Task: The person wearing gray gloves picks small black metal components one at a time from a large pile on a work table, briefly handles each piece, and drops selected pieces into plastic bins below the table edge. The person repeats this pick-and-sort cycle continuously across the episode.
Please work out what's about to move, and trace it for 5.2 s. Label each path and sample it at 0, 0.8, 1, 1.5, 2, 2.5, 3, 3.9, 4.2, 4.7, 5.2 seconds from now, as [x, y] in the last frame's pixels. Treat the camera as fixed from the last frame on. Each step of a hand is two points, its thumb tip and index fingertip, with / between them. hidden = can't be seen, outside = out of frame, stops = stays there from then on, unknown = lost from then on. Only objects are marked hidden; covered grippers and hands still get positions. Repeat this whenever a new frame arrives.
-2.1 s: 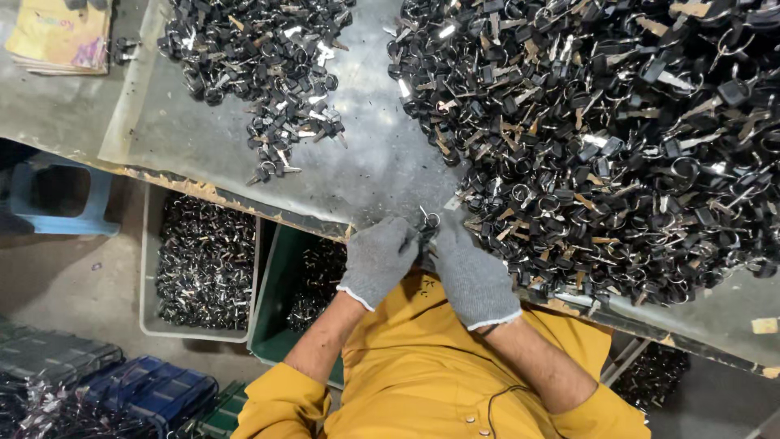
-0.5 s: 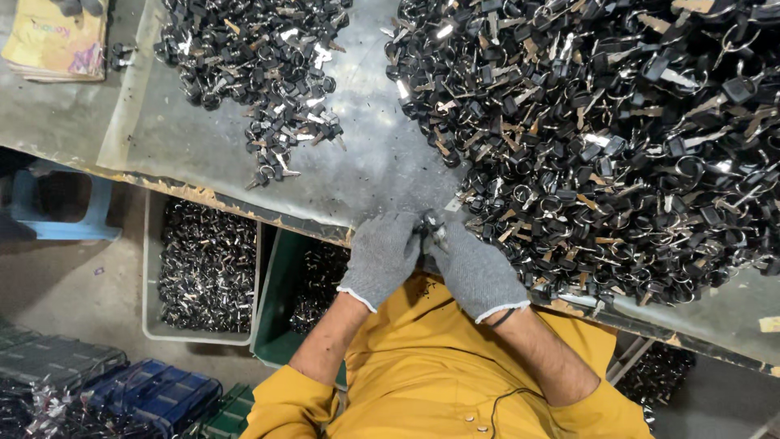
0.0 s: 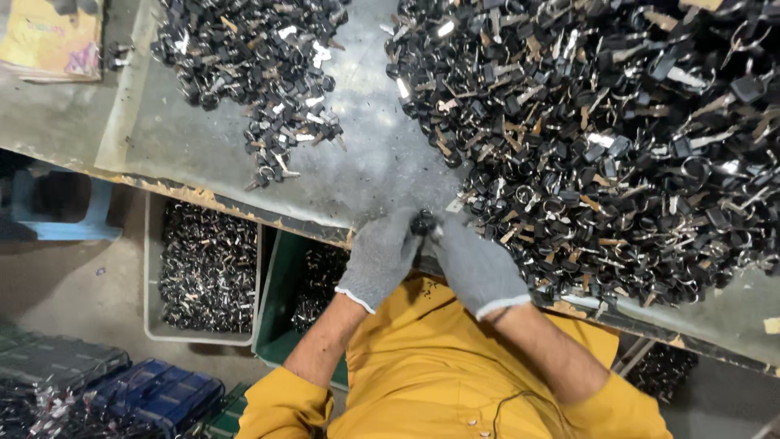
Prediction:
black-headed keys on a ring: [423, 224] [424, 222] [428, 237] [430, 231] [361, 180] hidden hidden hidden hidden hidden hidden
small metal trimming tool: [438, 232] [431, 236] [436, 244] [437, 239] [434, 238] [430, 240] [470, 316] [479, 269] [482, 270] [485, 290] [491, 285]
small heap of black keys: [256, 57] [256, 57] [256, 57] [256, 57] [256, 57] [251, 34] [248, 51] stops
left hand: [413, 238]/[414, 215] [411, 239]/[416, 225] [415, 237]/[412, 233] [417, 249]/[409, 253] [359, 198]/[348, 193] [329, 70]/[213, 33] [424, 210]/[417, 203] [452, 254]/[451, 219] [465, 253]/[460, 237] [446, 253]/[462, 227] [449, 239]/[458, 218]
right hand: [441, 246]/[456, 227] [431, 247]/[447, 228] [440, 257]/[451, 232] [450, 245]/[464, 239] [431, 249]/[447, 214] [426, 254]/[442, 221] [468, 327]/[481, 320] [475, 278]/[489, 264] [479, 276]/[490, 264] [480, 284]/[493, 290] [481, 278]/[487, 270]

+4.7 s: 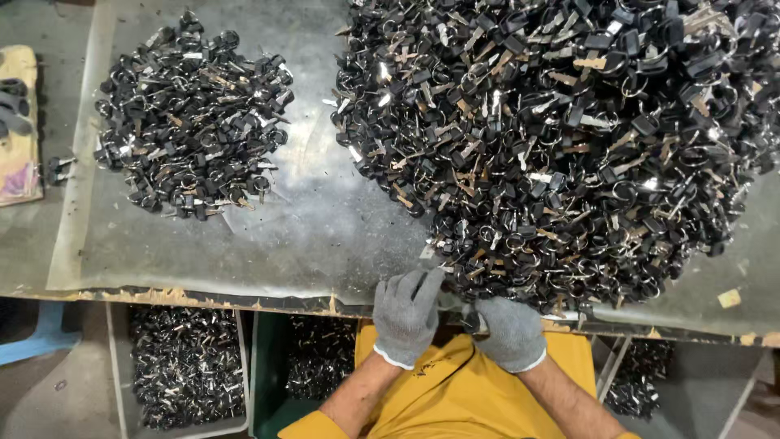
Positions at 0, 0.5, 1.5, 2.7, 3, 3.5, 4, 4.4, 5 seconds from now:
black-headed keys on a ring: hidden hidden [421, 281] [418, 279] [412, 277] [413, 280] [405, 276] [414, 280] [420, 275]
small metal trimming tool: [473, 320] [477, 315] [431, 290] [419, 293] [418, 285] [423, 294] [427, 282] [419, 284] hidden
left hand: [428, 294]/[438, 268] [428, 281]/[432, 259] [415, 288]/[407, 279] [406, 294]/[415, 277] [402, 292]/[404, 281] [409, 298]/[402, 299] [408, 278]/[398, 256] [401, 292]/[403, 281] [408, 296]/[409, 287]
right hand: [467, 314]/[480, 317] [467, 310]/[471, 301] [427, 306]/[441, 287] [425, 302]/[434, 285] [424, 297]/[434, 275] [421, 301]/[425, 276] [425, 306]/[439, 289] [416, 301]/[427, 271] [434, 298]/[440, 291]

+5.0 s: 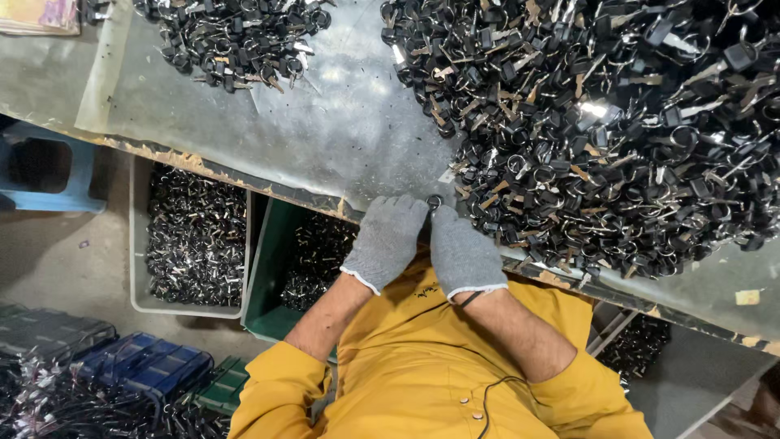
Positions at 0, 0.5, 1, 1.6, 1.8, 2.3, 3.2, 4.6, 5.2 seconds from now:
black-headed keys on a ring: [434, 204] [421, 205] [422, 198] [427, 214] [430, 210] [385, 191] [207, 109] stops
left hand: [417, 223]/[420, 215] [414, 217]/[419, 209] [409, 218]/[424, 197] [414, 221]/[411, 215] [412, 224]/[415, 213] [387, 191]/[381, 192] [425, 208]/[431, 165] [417, 216]/[418, 204] [416, 216]/[419, 206]
right hand: [442, 233]/[449, 227] [438, 221]/[450, 214] [435, 236]/[447, 212] [437, 239]/[449, 220] [437, 232]/[445, 229] [433, 237]/[449, 226] [433, 241]/[445, 216] [427, 233]/[446, 197] [437, 220]/[447, 212]

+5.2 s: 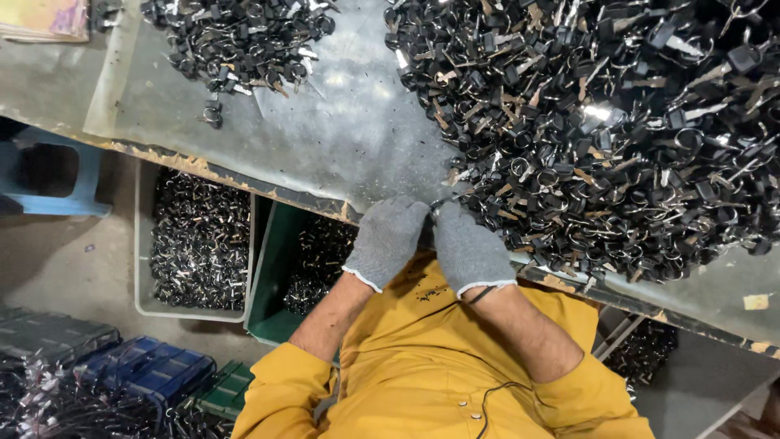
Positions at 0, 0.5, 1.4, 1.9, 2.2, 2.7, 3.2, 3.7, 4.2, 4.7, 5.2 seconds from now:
black-headed keys on a ring: [436, 207] [433, 203] [426, 212] [431, 218] [426, 216] [434, 219] [416, 202] [428, 196] [433, 207] [424, 205] [432, 208]
small metal trimming tool: [433, 216] [431, 213] [437, 222] [437, 215] [440, 213] [450, 224] [442, 225] [439, 222] stops
left hand: [419, 220]/[422, 210] [416, 220]/[422, 201] [417, 226]/[413, 227] [419, 223]/[414, 220] [425, 237]/[413, 236] [423, 209]/[437, 193] [413, 215]/[411, 196] [421, 219]/[421, 210] [417, 218]/[420, 211] [415, 215]/[413, 207] [418, 218]/[422, 212]
right hand: [440, 223]/[450, 216] [428, 230]/[439, 219] [429, 236]/[445, 202] [440, 231]/[448, 214] [434, 228]/[447, 215] [442, 241]/[460, 230] [438, 238]/[452, 204] [437, 228]/[443, 214] [437, 227]/[448, 223] [429, 230]/[445, 220] [441, 232]/[450, 224]

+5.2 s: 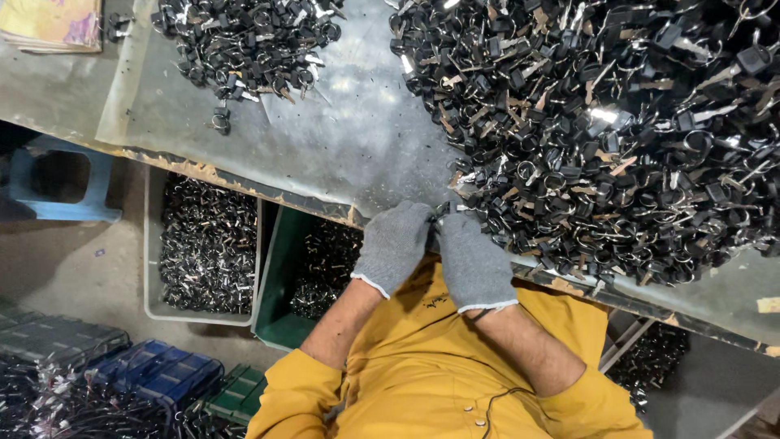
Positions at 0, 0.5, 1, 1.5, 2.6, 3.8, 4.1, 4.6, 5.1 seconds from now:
black-headed keys on a ring: [439, 212] [434, 211] [442, 207] [437, 220] [233, 120] stops
left hand: [424, 222]/[428, 216] [424, 225]/[426, 214] [418, 222]/[434, 205] [423, 227]/[419, 223] [468, 169]/[459, 146] [417, 226]/[415, 226] [423, 227]/[422, 223] [440, 213]/[455, 198] [427, 219]/[425, 206]
right hand: [447, 235]/[456, 227] [442, 241]/[453, 233] [439, 236]/[451, 220] [447, 243]/[460, 231] [435, 247]/[446, 216] [444, 237]/[453, 222] [438, 237]/[452, 208] [430, 253]/[443, 236] [435, 234]/[449, 216]

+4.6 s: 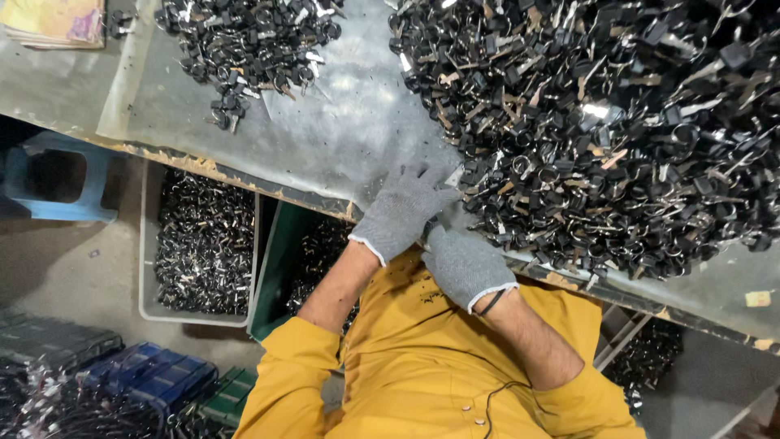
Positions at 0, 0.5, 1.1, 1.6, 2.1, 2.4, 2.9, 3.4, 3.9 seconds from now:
black-headed keys on a ring: [435, 224] [434, 200] [431, 204] [430, 205] [433, 205] [430, 204] [433, 216] stops
left hand: [437, 209]/[452, 193] [424, 216]/[422, 202] [427, 218]/[418, 212] [411, 215]/[417, 193] [418, 223]/[429, 206] [412, 212]/[416, 192] [419, 221]/[419, 210] [413, 228]/[429, 212] [422, 224]/[427, 215]
right hand: [427, 250]/[440, 233] [432, 231]/[446, 213] [447, 235]/[455, 218] [441, 228]/[446, 217] [433, 236]/[438, 235] [429, 236]/[445, 219] [438, 236]/[452, 208] [430, 231]/[447, 204] [438, 233]/[452, 209]

